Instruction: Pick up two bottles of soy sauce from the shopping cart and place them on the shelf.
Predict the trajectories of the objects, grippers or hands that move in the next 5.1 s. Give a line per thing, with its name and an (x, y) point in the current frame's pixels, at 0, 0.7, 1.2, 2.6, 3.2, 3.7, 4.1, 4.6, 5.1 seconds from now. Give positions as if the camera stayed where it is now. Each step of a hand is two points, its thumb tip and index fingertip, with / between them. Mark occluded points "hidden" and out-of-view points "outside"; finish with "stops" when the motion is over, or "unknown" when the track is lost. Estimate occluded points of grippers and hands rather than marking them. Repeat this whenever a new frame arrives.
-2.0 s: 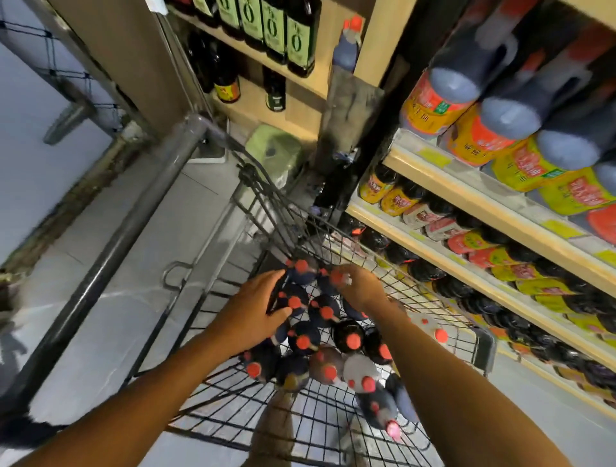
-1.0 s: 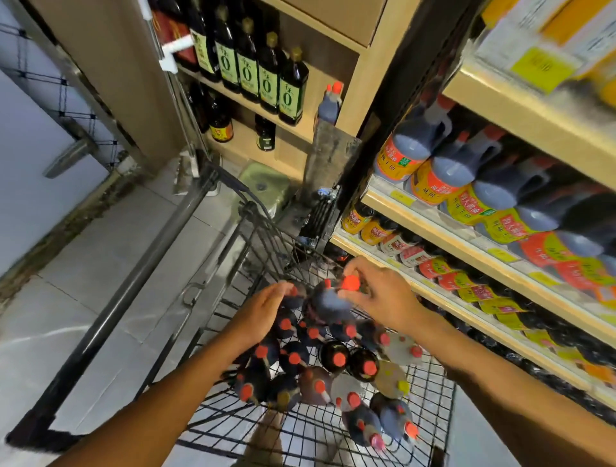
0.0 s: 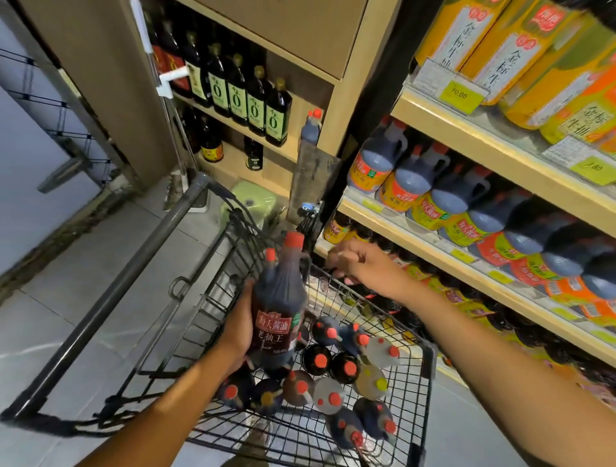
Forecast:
soy sauce jug with maroon label: (279, 306) (249, 312) (245, 304) (321, 261) (334, 259) (352, 250) (420, 285) outside outside
soy sauce jug with maroon label: (277, 302) (277, 302) (274, 300) (385, 266) (395, 253) (416, 242) (488, 281) outside outside
left hand: (252, 280)/(281, 289) (222, 294)/(245, 296) (220, 291)/(240, 292) (299, 229)/(337, 252) (311, 233)/(354, 259) (344, 222)/(371, 247) (428, 256)/(443, 282) outside outside
right hand: (334, 263)/(335, 265) (294, 304)/(293, 300) (273, 299)/(271, 294) (411, 221)/(404, 226) (406, 223)/(414, 205) (405, 258)/(435, 211) (484, 303)/(524, 271) outside outside

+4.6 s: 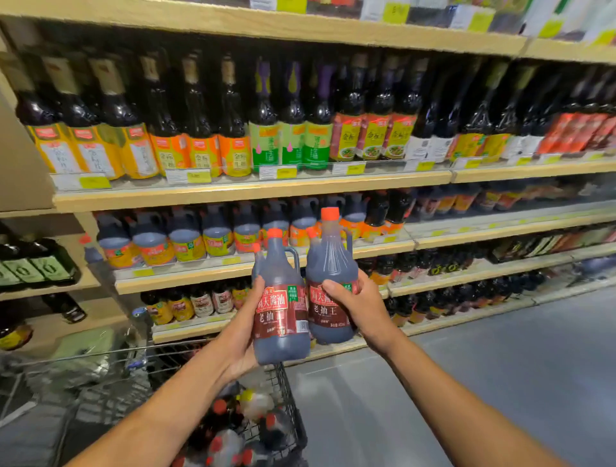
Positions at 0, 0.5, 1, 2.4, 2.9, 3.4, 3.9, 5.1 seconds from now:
soy sauce jug with maroon label: (279, 301) (467, 336) (542, 306) (525, 225) (503, 236) (477, 234) (458, 231) (440, 231)
soy sauce jug with maroon label: (330, 282) (563, 353) outside (563, 227) (525, 232) (494, 214) (466, 211) (437, 211)
left hand: (271, 276)/(301, 292) (483, 326)/(479, 333) (581, 305)/(538, 302) (553, 215)/(509, 224) (529, 226)/(483, 233) (500, 225)/(457, 231) (479, 223)/(441, 229) (459, 222)/(424, 230)
right hand: (325, 286)/(329, 270) (566, 348)/(544, 331) outside (570, 223)/(531, 232) (526, 231)/(504, 233) (494, 229)/(487, 206) (462, 224)/(461, 206) (439, 217)/(434, 212)

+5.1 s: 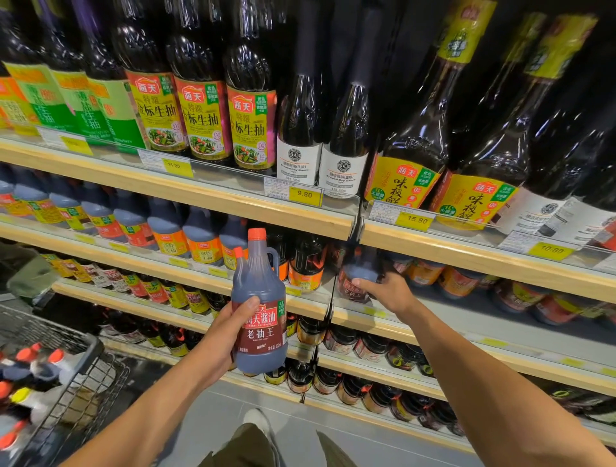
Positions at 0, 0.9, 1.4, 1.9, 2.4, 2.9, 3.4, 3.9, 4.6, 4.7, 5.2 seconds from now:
soy sauce jug with maroon label: (259, 308) (337, 326) (388, 335) (416, 291) (409, 286) (405, 286) (391, 284) stops
left hand: (265, 307)/(268, 293) (349, 323)/(343, 312) (384, 307)/(396, 321) (357, 293)/(345, 272) (352, 287)/(344, 275) (357, 290)/(342, 277) (353, 288)/(339, 278) (352, 291)/(343, 276) (324, 332)/(321, 277) (304, 340)/(298, 278) (46, 425)/(10, 350)
right hand: (355, 283)/(363, 272) (352, 334)/(347, 321) (385, 331)/(381, 327) (414, 283)/(421, 287) (399, 301)/(403, 289) (403, 290)/(403, 283) (390, 289)/(390, 281) (393, 290)/(396, 277) (376, 333)/(399, 282) (357, 335)/(379, 280) (165, 369)/(166, 300)

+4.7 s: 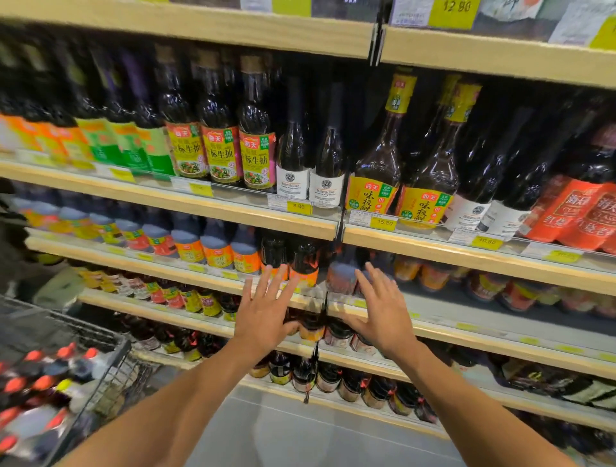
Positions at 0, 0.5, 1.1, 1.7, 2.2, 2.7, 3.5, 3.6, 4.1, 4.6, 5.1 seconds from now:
soy sauce jug with orange label: hidden hidden hidden (15, 379) (15, 379) (15, 377) outside outside outside outside outside
left hand: (301, 319)/(295, 271) (110, 382)/(85, 326) outside outside outside outside outside outside outside outside outside
right hand: (342, 314)/(358, 271) (196, 340)/(196, 287) (15, 378)/(8, 323) outside outside outside/(5, 363) outside outside outside outside outside

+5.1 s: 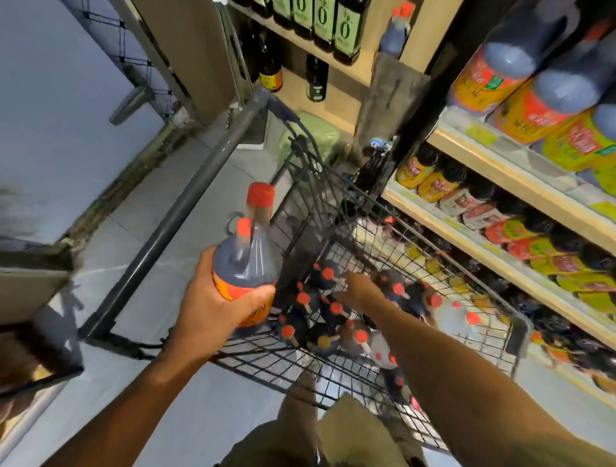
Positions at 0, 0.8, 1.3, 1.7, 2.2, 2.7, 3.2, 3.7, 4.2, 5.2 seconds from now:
soy sauce jug with orange label: (245, 270) (255, 258) (291, 236) (445, 229) outside outside hidden hidden hidden outside
soy sauce jug with orange label: (324, 275) (331, 275) (394, 223) (615, 264) outside hidden hidden hidden hidden outside
left hand: (276, 295)/(241, 244) (287, 274)/(248, 230) (324, 256)/(305, 208) (577, 264)/(472, 208) outside unknown
right hand: (336, 292)/(339, 281) (329, 276)/(335, 273) (438, 173)/(423, 180) outside unknown

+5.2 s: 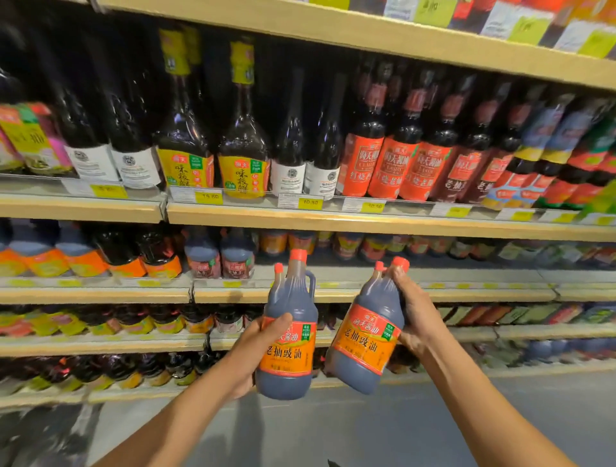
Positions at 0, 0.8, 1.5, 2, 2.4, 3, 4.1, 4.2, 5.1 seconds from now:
soy sauce jug with orange label: (288, 332) (258, 310) (245, 297) (248, 295) (247, 303) (243, 301) (240, 296) (251, 294) (316, 274)
soy sauce jug with orange label: (370, 330) (324, 281) (306, 261) (310, 253) (310, 253) (305, 254) (271, 253) stops
left hand: (298, 316)/(295, 316) (260, 298)/(261, 295) (252, 284)/(252, 286) (255, 284)/(255, 285) (255, 296)/(256, 294) (248, 293)/(253, 293) (241, 283)/(247, 284) (253, 280)/(257, 280) (282, 271)/(274, 264)
right hand: (387, 267)/(376, 278) (317, 254)/(317, 254) (300, 261)/(300, 252) (306, 238)/(310, 230) (306, 256)/(318, 262) (311, 258)/(313, 258) (287, 254)/(289, 257) (281, 275)/(278, 273) (311, 278)/(311, 268)

